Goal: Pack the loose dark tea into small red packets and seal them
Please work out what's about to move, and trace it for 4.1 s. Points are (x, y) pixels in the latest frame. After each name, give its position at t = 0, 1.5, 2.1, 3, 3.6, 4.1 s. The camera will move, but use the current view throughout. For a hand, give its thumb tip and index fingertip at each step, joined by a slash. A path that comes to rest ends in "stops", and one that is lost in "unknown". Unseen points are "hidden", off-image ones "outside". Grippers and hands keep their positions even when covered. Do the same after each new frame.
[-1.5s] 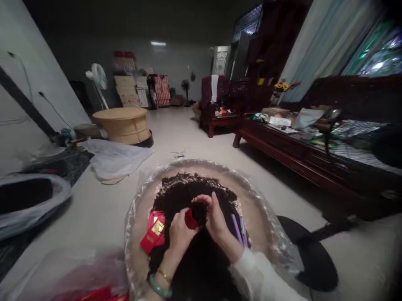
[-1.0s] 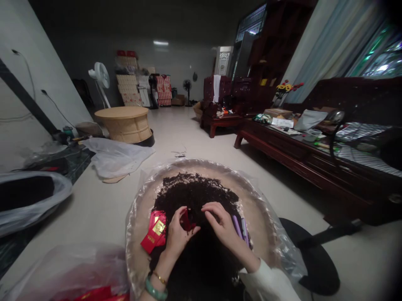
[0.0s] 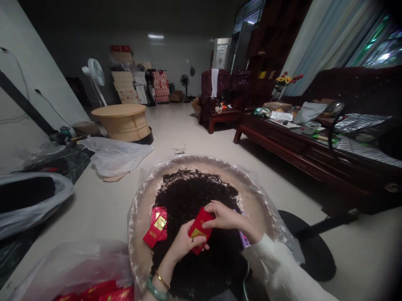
small red tea packet: (200, 230) (192, 228) (200, 234) (198, 236) (196, 231) (190, 234)
left hand: (208, 238)/(205, 225) (199, 239)/(195, 224) (205, 252)/(201, 225) (207, 245)/(204, 229) (202, 242)/(200, 228) (200, 237)/(198, 227)

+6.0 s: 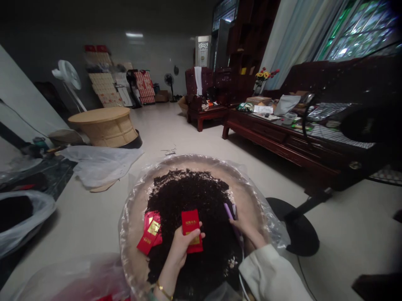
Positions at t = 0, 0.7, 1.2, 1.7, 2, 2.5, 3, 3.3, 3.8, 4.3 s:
small red tea packet: (192, 231) (196, 245) (197, 244) (197, 245) (197, 246) (197, 249) (197, 251) stops
purple handheld heat sealer: (220, 231) (195, 230) (192, 227) (194, 227) (196, 228) (197, 229) (195, 226) (195, 227) (196, 228) (202, 214)
left hand: (200, 229)/(197, 222) (205, 244)/(201, 234) (205, 243)/(201, 236) (205, 243)/(201, 236) (205, 243)/(201, 236) (190, 223)/(195, 221) (199, 232)/(201, 232) (198, 232)/(199, 233) (189, 224)/(199, 225) (193, 222)/(198, 225)

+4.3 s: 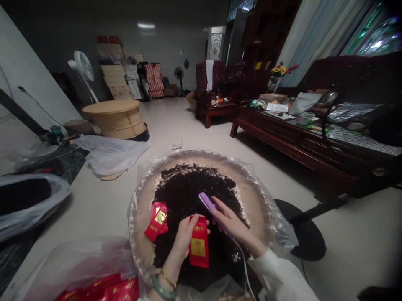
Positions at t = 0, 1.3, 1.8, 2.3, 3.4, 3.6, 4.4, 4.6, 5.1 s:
small red tea packet: (199, 243) (165, 242) (204, 226) (81, 292) hidden hidden hidden hidden hidden
purple handheld heat sealer: (210, 207) (241, 199) (238, 213) stops
small red tea packet: (156, 224) (156, 224) (156, 224) (162, 218) (195, 219) (196, 222) (202, 224) (200, 226) (201, 231)
left hand: (200, 214)/(204, 218) (161, 227)/(164, 221) (177, 207)/(179, 204) (163, 225)/(162, 211) (189, 220)/(190, 217) (191, 223)/(191, 219) (190, 222)/(194, 221) (187, 221)/(191, 222) (183, 225)/(185, 220)
right hand: (210, 210)/(211, 196) (238, 202)/(242, 195) (200, 223)/(201, 204) (207, 211)/(201, 206) (209, 218)/(204, 204) (208, 216)/(205, 213) (203, 227)/(200, 227) (201, 232)/(196, 228) (201, 233)/(197, 239)

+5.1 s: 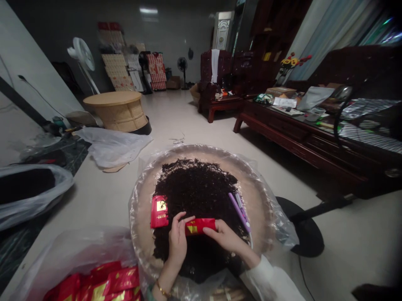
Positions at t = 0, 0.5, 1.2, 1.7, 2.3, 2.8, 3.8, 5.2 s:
small red tea packet: (200, 227) (199, 230) (198, 234) (198, 219) (196, 219) (191, 221) (175, 216) (168, 216)
left hand: (183, 219)/(185, 214) (182, 217)/(182, 210) (179, 219)/(181, 210) (191, 225)/(193, 209) (196, 232)/(194, 212) (190, 200)/(199, 210) (169, 199)/(184, 203) (164, 198)/(178, 199)
right hand: (201, 228)/(196, 233) (202, 234)/(194, 232) (205, 226)/(194, 229) (206, 214)/(197, 215) (201, 207)/(195, 222) (187, 198)/(192, 212) (189, 210)/(185, 198) (184, 278)/(173, 264)

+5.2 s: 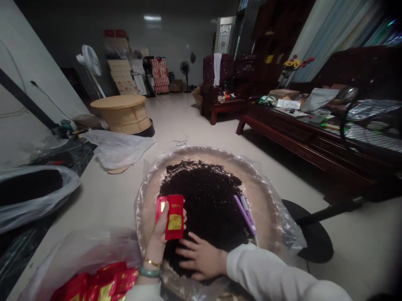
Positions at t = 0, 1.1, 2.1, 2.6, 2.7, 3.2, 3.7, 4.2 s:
small red tea packet: (175, 217) (177, 218) (192, 210) (191, 206) (190, 206) (189, 208) (190, 227) (196, 230)
left hand: (170, 199)/(184, 200) (173, 200)/(188, 205) (187, 208)/(192, 200) (193, 209)/(190, 198) (191, 209)/(188, 198) (191, 209)/(188, 198) (195, 228)/(188, 205) (204, 240)/(195, 220)
right hand: (190, 280)/(179, 265) (182, 219)/(180, 205) (222, 179)/(214, 179) (218, 181)/(209, 180) (220, 179)/(210, 177) (207, 190)/(209, 181) (204, 214)/(203, 187) (188, 210)/(183, 196)

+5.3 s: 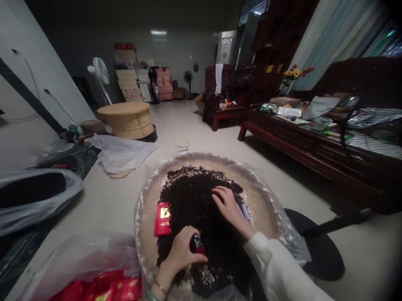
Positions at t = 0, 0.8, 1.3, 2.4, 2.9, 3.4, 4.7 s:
small red tea packet: (198, 245) (191, 257) (183, 264) (248, 199) (251, 203) stops
stack of empty red packets: (163, 217) (164, 217) (159, 213) (254, 198) (261, 206) stops
left hand: (209, 261)/(199, 239) (166, 218)/(162, 210) (157, 217)/(157, 209) (178, 259)/(166, 224) (181, 244)/(167, 218) (181, 234)/(170, 217) (184, 242)/(173, 216)
right hand: (212, 197)/(211, 193) (205, 242)/(201, 237) (193, 260)/(185, 239) (247, 211)/(250, 199) (249, 228)/(241, 208) (238, 216)/(239, 203) (225, 254)/(218, 212)

